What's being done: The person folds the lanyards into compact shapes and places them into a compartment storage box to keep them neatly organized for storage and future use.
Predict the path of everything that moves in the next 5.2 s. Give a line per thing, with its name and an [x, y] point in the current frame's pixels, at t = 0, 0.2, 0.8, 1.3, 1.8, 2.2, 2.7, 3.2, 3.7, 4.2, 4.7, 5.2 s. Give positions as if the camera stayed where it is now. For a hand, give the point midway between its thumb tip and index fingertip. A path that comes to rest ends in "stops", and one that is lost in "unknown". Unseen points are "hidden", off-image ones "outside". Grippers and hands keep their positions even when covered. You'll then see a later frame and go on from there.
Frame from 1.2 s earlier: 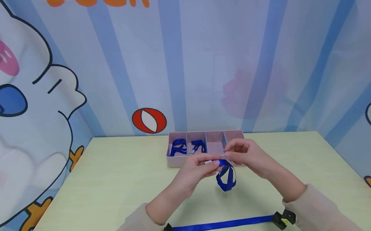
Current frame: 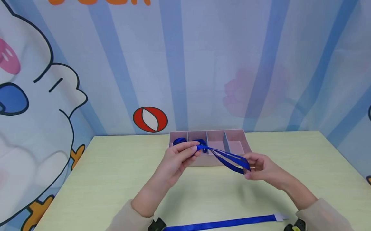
blue lanyard with white clip: [226, 158] [225, 158] [239, 162] [234, 166] [229, 166] [233, 160] [226, 163] [221, 163] [219, 165] [221, 165] stops
left hand: [196, 144] [196, 149] [208, 165] [198, 163] [194, 163] [199, 163] [190, 161] [188, 161] [187, 163] [188, 162] [193, 162] [200, 163]
right hand: [237, 164] [240, 155] [254, 137] [255, 159] [254, 162] [259, 144] [256, 155] [249, 154] [247, 158] [252, 158] [249, 156] [243, 156]

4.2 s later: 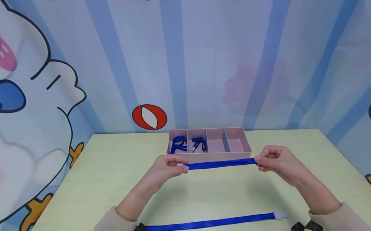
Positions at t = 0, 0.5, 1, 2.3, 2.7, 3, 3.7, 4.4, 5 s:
blue lanyard with white clip: [220, 164] [222, 162] [223, 163] [219, 160] [221, 156] [223, 156] [221, 164] [222, 168] [223, 173]
left hand: [188, 161] [193, 161] [200, 162] [217, 159] [216, 157] [216, 156] [206, 157] [205, 158] [207, 162]
right hand: [252, 157] [249, 155] [243, 155] [221, 155] [218, 158] [216, 160] [221, 162] [226, 170] [232, 173]

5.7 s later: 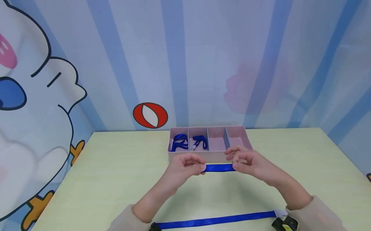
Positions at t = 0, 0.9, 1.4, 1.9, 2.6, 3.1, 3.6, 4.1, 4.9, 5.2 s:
blue lanyard with white clip: [219, 168] [218, 165] [219, 163] [221, 161] [220, 160] [222, 159] [220, 154] [221, 156] [225, 164] [225, 163]
left hand: [204, 160] [205, 158] [203, 156] [207, 156] [213, 155] [217, 155] [216, 154] [215, 154] stops
right hand: [227, 163] [226, 159] [229, 157] [231, 156] [222, 157] [220, 153] [218, 154] [220, 157] [226, 161] [226, 160]

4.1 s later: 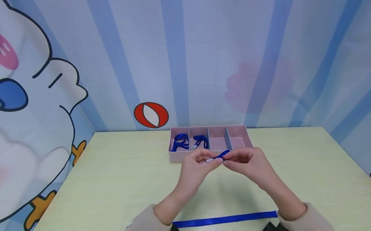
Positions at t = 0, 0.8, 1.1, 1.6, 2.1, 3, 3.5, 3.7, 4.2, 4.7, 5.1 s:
blue lanyard with white clip: [221, 155] [226, 164] [225, 163] [227, 166] [226, 169] [224, 170] [225, 168] [224, 167] [221, 163] [218, 157] [217, 152]
left hand: [216, 154] [216, 156] [215, 156] [218, 160] [218, 161] [221, 168] [222, 165] [221, 164] [218, 160] [215, 156] [214, 151]
right hand: [221, 157] [226, 160] [226, 159] [225, 163] [225, 163] [223, 166] [223, 164] [223, 163] [233, 142] [246, 135] [244, 136]

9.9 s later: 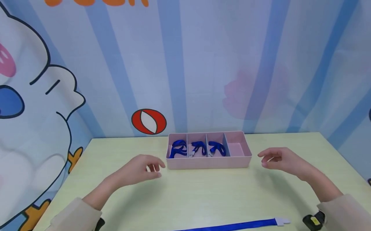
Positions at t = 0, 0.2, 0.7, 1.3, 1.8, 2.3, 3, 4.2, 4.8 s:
blue lanyard with white clip: [210, 228] [210, 228] [210, 228] [210, 230] [206, 227] [208, 221] [208, 193] [212, 176] [214, 171]
left hand: [165, 168] [155, 190] [144, 218] [141, 227] [138, 224] [144, 216] [142, 190] [145, 172] [149, 163]
right hand: [254, 157] [256, 171] [258, 203] [258, 211] [261, 213] [268, 208] [272, 187] [277, 169] [277, 158]

